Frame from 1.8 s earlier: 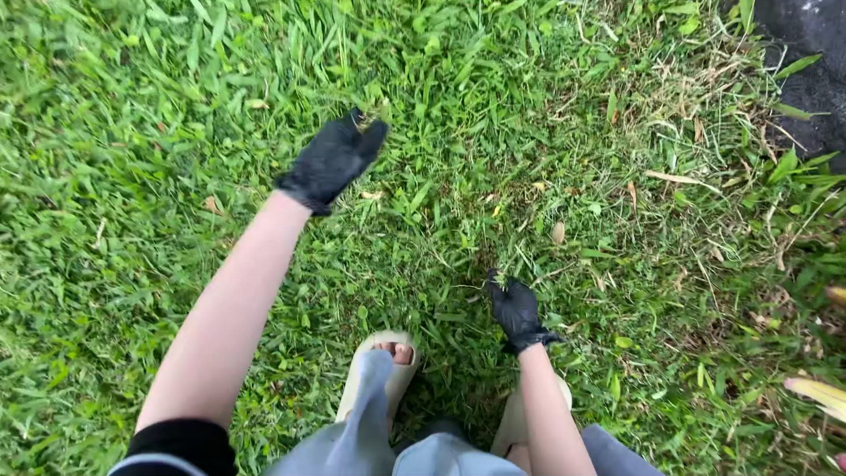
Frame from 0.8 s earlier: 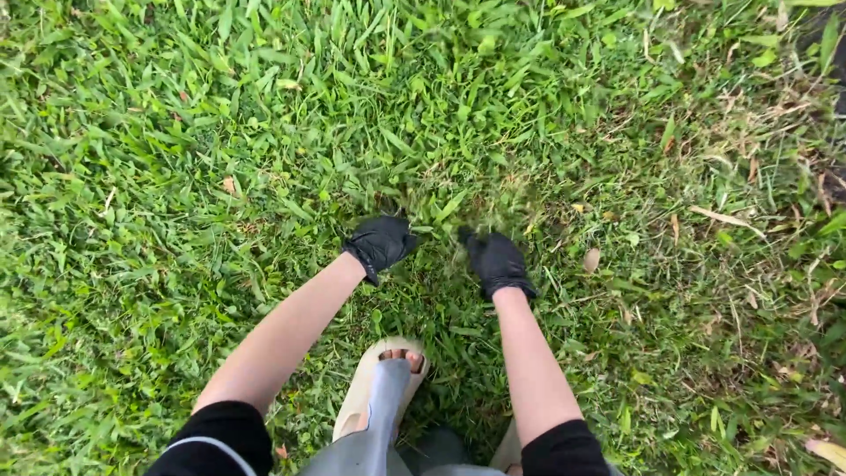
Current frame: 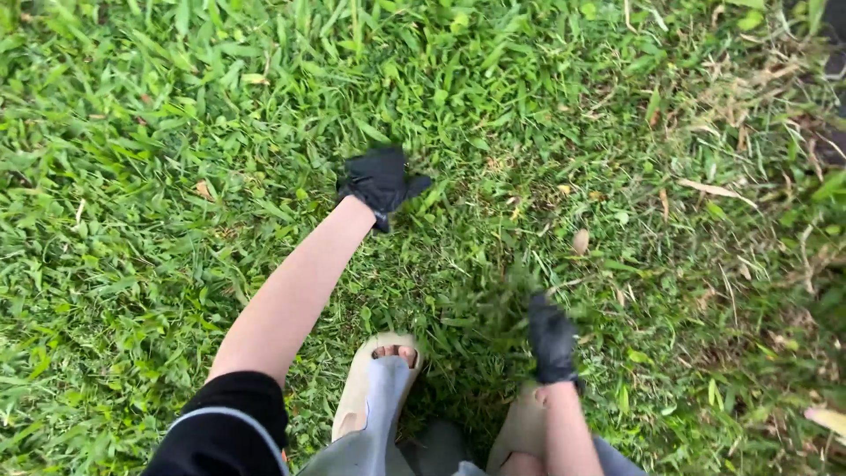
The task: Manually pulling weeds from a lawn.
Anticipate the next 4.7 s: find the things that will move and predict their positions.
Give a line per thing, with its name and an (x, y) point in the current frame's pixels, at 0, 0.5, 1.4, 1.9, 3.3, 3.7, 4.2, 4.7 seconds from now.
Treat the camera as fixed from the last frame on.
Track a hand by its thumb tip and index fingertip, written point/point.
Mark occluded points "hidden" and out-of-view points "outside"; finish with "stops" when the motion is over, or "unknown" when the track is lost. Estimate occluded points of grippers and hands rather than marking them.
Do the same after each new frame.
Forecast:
bunch of weeds with a long pale leaf: hidden hidden hidden (612, 257) (557, 212) (553, 217) stops
left hand: (432, 166)/(398, 138) (426, 246)/(406, 250) (445, 246)/(444, 218) (447, 236)/(442, 205) (433, 113)/(384, 47) (403, 115)/(397, 113) (469, 167)/(441, 133) (448, 122)/(438, 127)
right hand: (534, 303)/(530, 298) (549, 216)/(563, 220) (602, 214)/(628, 250) (601, 266)/(587, 273) (513, 225)/(546, 224) (505, 230)/(530, 236) (508, 231)/(532, 236) (512, 235)/(528, 242)

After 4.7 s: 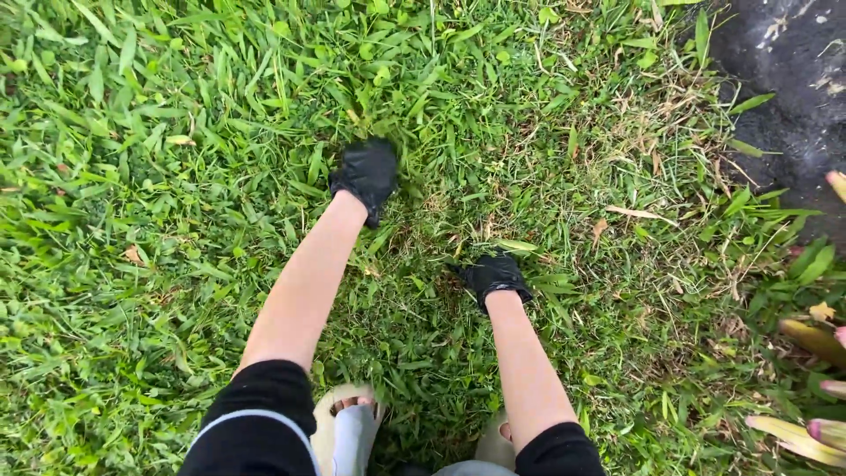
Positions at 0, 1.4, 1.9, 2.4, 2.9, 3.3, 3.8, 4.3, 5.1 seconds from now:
tuft of green weeds: hidden (325, 213) (283, 129) (300, 178) hidden hidden hidden hidden hidden
left hand: (388, 161)/(379, 166) (335, 229)/(328, 244) (289, 163)/(261, 107) (323, 211)/(318, 212) (332, 162)/(315, 145) (322, 197)/(313, 198) (382, 268)/(380, 231) (378, 161)/(374, 137) (338, 242)/(335, 238)

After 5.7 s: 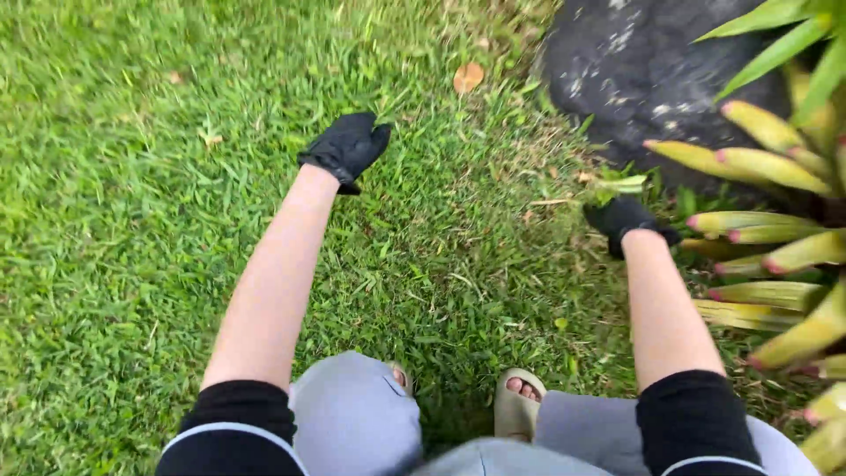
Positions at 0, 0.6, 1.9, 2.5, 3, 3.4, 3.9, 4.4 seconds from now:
bunch of weeds with a long pale leaf: (608, 186) (686, 214) hidden hidden hidden hidden hidden hidden
bunch of green and dry grass: hidden hidden (514, 222) (615, 228) (542, 235) (578, 260) (616, 261) (676, 267)
left hand: (388, 127)/(373, 123) (455, 94)/(432, 91) (415, 203)/(410, 199) (455, 216)/(440, 227) (455, 176)/(437, 180) (430, 192)/(429, 204) (443, 191)/(433, 176) (451, 186)/(441, 173)
right hand: (583, 210)/(597, 199) (672, 238)/(689, 225) (512, 226)/(518, 236) (612, 222)/(622, 242) (536, 251)/(544, 257) (579, 258)/(593, 278) (634, 256)/(658, 272) (695, 254)/(681, 248)

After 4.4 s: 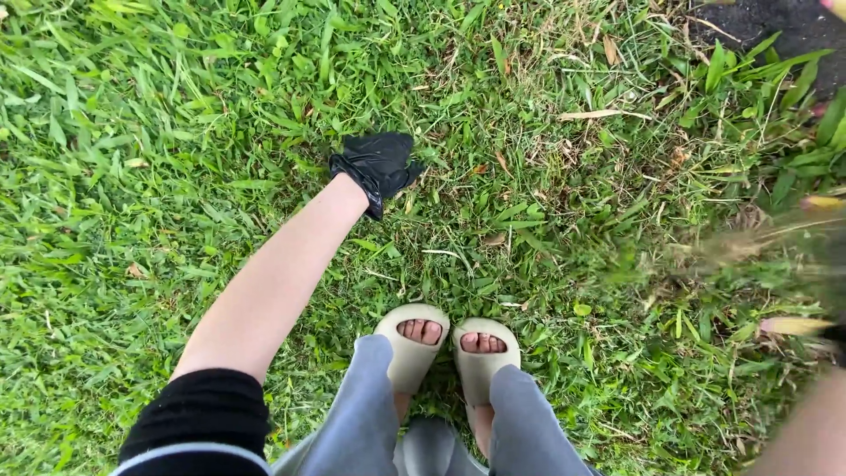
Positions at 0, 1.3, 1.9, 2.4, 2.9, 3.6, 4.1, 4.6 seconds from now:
tuft of green weeds: hidden (397, 135) (352, 167) hidden hidden hidden hidden hidden
left hand: (421, 162)/(405, 136) (396, 184)/(385, 181) (333, 205)/(323, 178) (350, 105)/(316, 70) (400, 242)/(396, 238) (349, 158)/(324, 141) (391, 192)/(355, 146) (378, 187)/(358, 154)
right hand: (773, 225)/(754, 221) (598, 226)/(615, 224) (507, 196)/(499, 150) (523, 207)/(509, 168) (516, 201)/(508, 160) (469, 180)/(475, 174) (478, 151)/(484, 137) (512, 170)/(520, 179)

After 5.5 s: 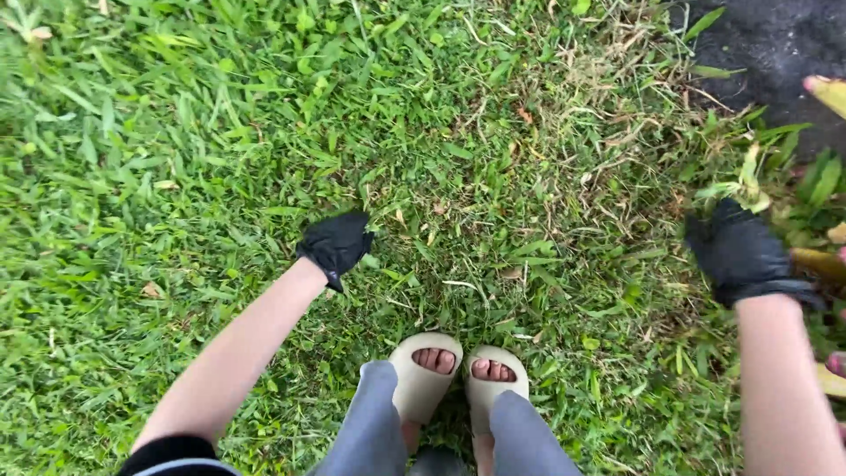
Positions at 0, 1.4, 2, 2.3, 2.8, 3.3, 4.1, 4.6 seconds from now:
tuft of green weeds: hidden hidden (318, 115) (317, 190) (365, 159) (434, 191) (427, 187) (378, 173)
left hand: (370, 235)/(364, 226) (346, 143)/(314, 81) (325, 156)/(313, 143) (329, 222)/(320, 221) (379, 188)/(356, 195) (429, 210)/(419, 168) (404, 213)/(399, 207) (364, 194)/(375, 194)
right hand: (677, 221)/(701, 214) (659, 202)/(675, 201) (548, 208)/(559, 208) (555, 238)/(566, 231) (573, 268)/(585, 250) (531, 232)/(573, 210) (600, 229)/(603, 233) (483, 215)/(494, 182)

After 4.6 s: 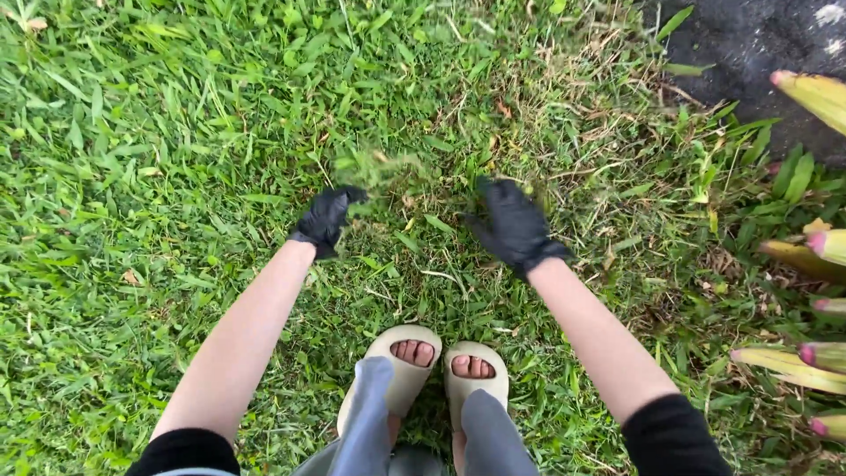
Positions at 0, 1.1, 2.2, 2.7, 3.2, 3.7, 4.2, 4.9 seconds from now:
handful of leafy weeds: hidden hidden (325, 122) (396, 121) (499, 228) (502, 186) (520, 186) (587, 166)
left hand: (360, 193)/(371, 193) (393, 241)/(370, 192) (325, 168)/(336, 146) (418, 177)/(391, 121) (484, 231)/(493, 221) (491, 195)/(491, 149) (487, 201)/(496, 187) (456, 196)/(450, 199)
right hand: (478, 217)/(490, 184) (600, 200)/(599, 197) (610, 247)/(614, 248) (476, 200)/(500, 186) (614, 190)/(615, 193) (525, 202)/(515, 194) (537, 189)/(553, 163) (577, 170)/(599, 155)

